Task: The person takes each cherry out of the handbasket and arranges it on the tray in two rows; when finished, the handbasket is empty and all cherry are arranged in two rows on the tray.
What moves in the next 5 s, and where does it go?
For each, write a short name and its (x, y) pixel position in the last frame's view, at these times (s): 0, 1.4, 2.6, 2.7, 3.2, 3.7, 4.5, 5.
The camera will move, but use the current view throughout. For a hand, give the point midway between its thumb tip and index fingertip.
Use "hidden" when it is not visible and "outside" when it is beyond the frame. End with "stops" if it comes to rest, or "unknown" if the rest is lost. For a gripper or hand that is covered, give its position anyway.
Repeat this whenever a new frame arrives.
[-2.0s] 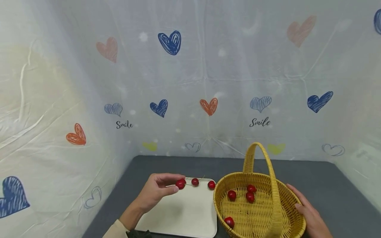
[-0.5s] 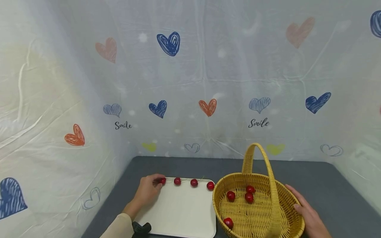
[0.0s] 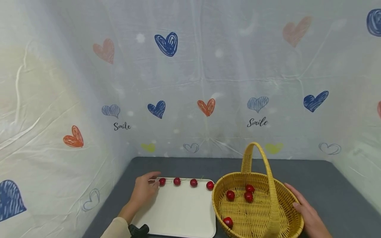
red cherry: (230, 195) (230, 195) (238, 197) (241, 195) (228, 199) (198, 213) (203, 223) (203, 223)
left hand: (159, 179) (237, 192) (240, 199) (242, 196) (227, 199) (198, 213) (205, 224) (204, 223)

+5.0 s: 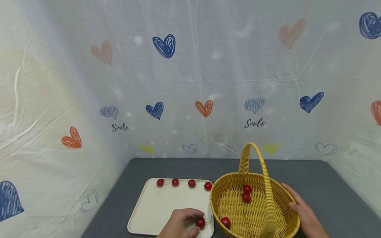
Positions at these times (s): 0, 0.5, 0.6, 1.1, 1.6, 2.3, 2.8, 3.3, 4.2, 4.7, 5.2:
red cherry: (246, 197) (246, 197) (246, 197) (246, 197) (246, 197) (247, 200) (249, 205) (243, 197) (182, 210) (177, 215) (178, 218)
left hand: (202, 223) (204, 205) (209, 202) (238, 191) (249, 191) (250, 207) (251, 207) (243, 197) (183, 211) (180, 218) (181, 217)

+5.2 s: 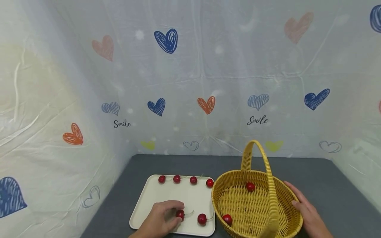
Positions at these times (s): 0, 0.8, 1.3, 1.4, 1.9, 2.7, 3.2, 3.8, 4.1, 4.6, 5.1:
red cherry: (227, 219) (227, 219) (227, 219) (228, 219) (234, 214) (242, 208) (246, 200) (247, 199) (248, 199) (249, 195) (229, 199)
left hand: (182, 214) (217, 204) (235, 214) (232, 218) (232, 219) (244, 214) (248, 203) (249, 201) (250, 201) (252, 197) (228, 198)

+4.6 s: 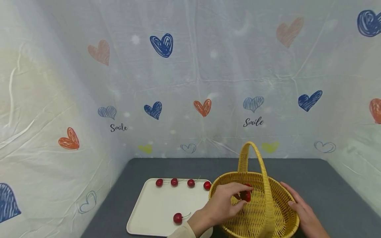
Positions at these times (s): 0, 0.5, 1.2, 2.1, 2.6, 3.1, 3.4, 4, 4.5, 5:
red cherry: (246, 196) (226, 200) (169, 206) (161, 216) stops
left hand: (249, 198) (225, 200) (170, 206) (163, 217) (162, 215) (171, 198) (199, 189) (242, 186) (249, 192) (247, 194)

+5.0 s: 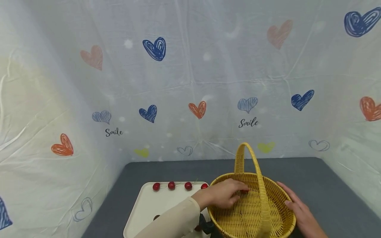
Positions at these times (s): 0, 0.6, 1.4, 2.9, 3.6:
red cherry: (245, 191) (245, 190) (249, 208) (174, 205) hidden
left hand: (244, 194) (242, 195) (249, 211) (173, 203) unknown

